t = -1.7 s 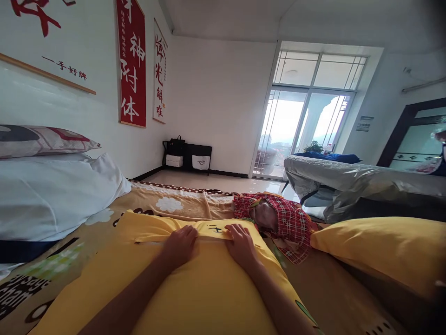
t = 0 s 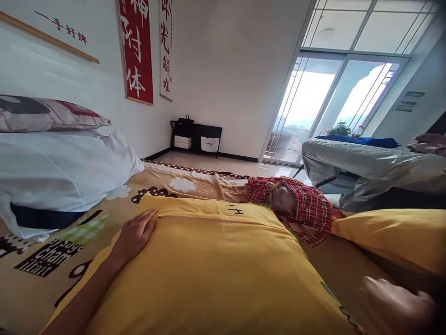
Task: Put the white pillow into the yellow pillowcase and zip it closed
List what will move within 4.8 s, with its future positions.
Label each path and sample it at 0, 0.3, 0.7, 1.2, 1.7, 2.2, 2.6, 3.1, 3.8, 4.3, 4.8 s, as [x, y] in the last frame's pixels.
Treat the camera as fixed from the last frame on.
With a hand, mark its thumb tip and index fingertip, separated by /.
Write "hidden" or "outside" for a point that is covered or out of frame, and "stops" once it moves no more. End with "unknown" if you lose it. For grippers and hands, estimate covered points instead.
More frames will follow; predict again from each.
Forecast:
yellow pillow with rabbit print: [206, 268] [207, 268] [213, 261] [202, 257] [199, 257] [198, 259] [203, 261] [208, 259] [209, 260] [210, 258] [209, 254]
left hand: [154, 219]/[157, 212] [150, 220]/[151, 218] [148, 220]/[150, 218] [148, 221]/[153, 214] [148, 221]/[157, 214] [149, 221]/[156, 213] [149, 221]/[155, 213] [149, 222]/[153, 214] [148, 223]/[152, 214] [161, 220]/[161, 213] [226, 214]/[226, 219]

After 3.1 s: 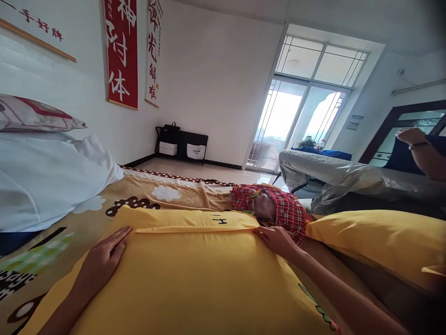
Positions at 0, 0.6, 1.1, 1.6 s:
left hand: [125, 239]/[131, 229] [124, 239]/[129, 229] [139, 235]/[140, 227] [210, 224]/[210, 229]
right hand: [259, 232]/[254, 233] [255, 230]/[257, 234] [256, 231]/[257, 235] [261, 229]/[263, 233]

